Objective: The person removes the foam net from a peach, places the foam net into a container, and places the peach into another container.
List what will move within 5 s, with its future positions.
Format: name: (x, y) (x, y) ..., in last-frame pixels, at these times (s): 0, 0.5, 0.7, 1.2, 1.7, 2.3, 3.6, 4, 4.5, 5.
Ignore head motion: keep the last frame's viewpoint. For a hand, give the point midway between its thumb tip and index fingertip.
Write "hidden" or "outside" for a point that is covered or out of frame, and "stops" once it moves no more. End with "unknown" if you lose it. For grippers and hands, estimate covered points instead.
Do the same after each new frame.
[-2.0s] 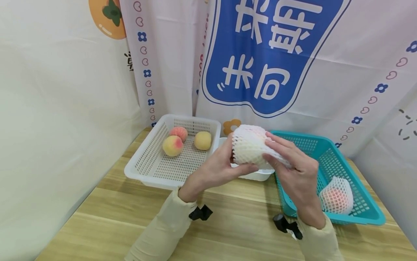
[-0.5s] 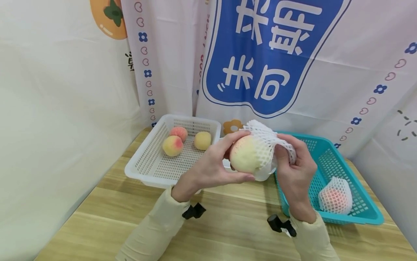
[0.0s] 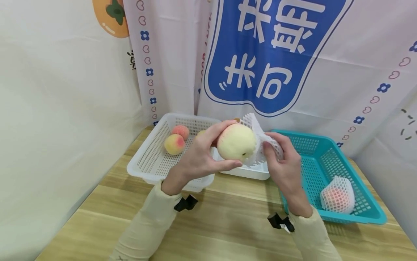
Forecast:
pale yellow peach: (237, 143) (226, 135) (224, 132) (223, 132) (227, 132) (224, 132) (213, 130) (201, 128) (195, 132) (181, 137)
white foam net: (258, 141) (249, 139) (244, 149) (235, 156) (235, 157) (226, 158) (227, 156) (238, 155) stops
left hand: (233, 145) (222, 135) (220, 133) (219, 132) (223, 132) (220, 131) (215, 130) (205, 129) (200, 133) (185, 138)
right hand: (259, 139) (249, 134) (241, 137) (234, 144) (239, 148) (228, 149) (224, 155) (226, 157) (234, 168) (249, 175)

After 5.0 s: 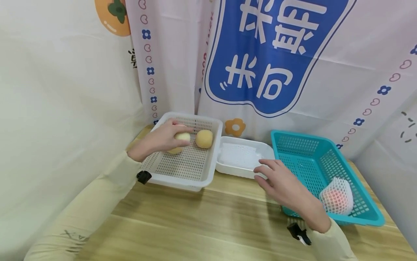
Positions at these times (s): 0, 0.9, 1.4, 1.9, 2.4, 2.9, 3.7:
pale yellow peach: (181, 136) (165, 151) (162, 159) (161, 165) stops
left hand: (185, 138) (168, 153) (165, 162) (164, 168) (165, 160) (175, 158) (192, 159)
right hand: (248, 175) (260, 179) (263, 181) (275, 180) (284, 177) (289, 177) (302, 179)

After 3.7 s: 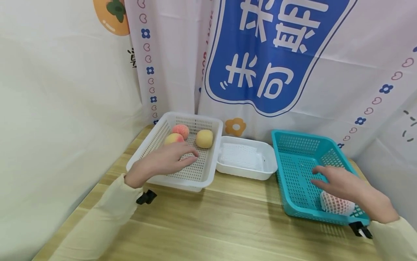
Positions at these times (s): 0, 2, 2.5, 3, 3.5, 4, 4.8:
pink peach: (338, 202) (332, 198) (331, 196) (329, 195) (322, 168) (307, 153) (270, 144)
white foam net: (338, 203) (329, 197) (328, 196) (326, 195) (323, 167) (307, 151) (271, 144)
left hand: (192, 159) (254, 172) (260, 177) (271, 181) (270, 169) (268, 159) (259, 149)
right hand: (304, 179) (319, 198) unknown

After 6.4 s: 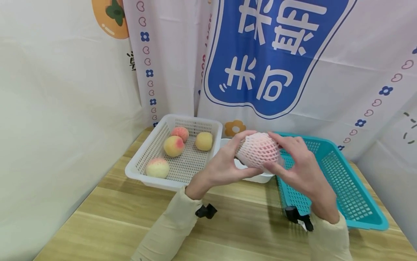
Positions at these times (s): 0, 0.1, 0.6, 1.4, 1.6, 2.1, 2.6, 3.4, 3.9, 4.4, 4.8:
pink peach: (259, 151) (258, 151) (253, 151) (248, 151) (247, 150) (244, 151) (246, 150) (247, 141) (241, 142) (228, 136) (223, 132)
white foam net: (260, 151) (260, 151) (257, 152) (253, 152) (251, 151) (250, 152) (252, 150) (256, 142) (253, 143) (250, 141) (250, 143)
left hand: (253, 153) (252, 152) (249, 149) (247, 148) (245, 147) (241, 147) (241, 147) (236, 136) (233, 135) (222, 129) (216, 125)
right hand: (260, 149) (259, 152) (255, 156) (251, 157) (252, 158) (256, 153) (263, 146) (269, 143) (263, 142) (254, 140) (251, 141)

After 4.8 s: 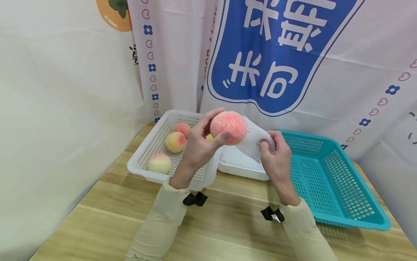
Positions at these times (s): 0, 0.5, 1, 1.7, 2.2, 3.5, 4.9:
pink peach: (228, 128) (222, 126) (222, 126) (221, 126) (221, 126) (212, 128) (200, 141)
white foam net: (254, 141) (236, 151) (232, 155) (233, 155) (228, 156) (242, 157) (242, 157)
left hand: (222, 121) (214, 117) (214, 118) (213, 117) (213, 118) (214, 126) (202, 141)
right hand: (255, 139) (241, 144) (236, 151) (236, 145) (226, 151) (233, 152) (257, 151)

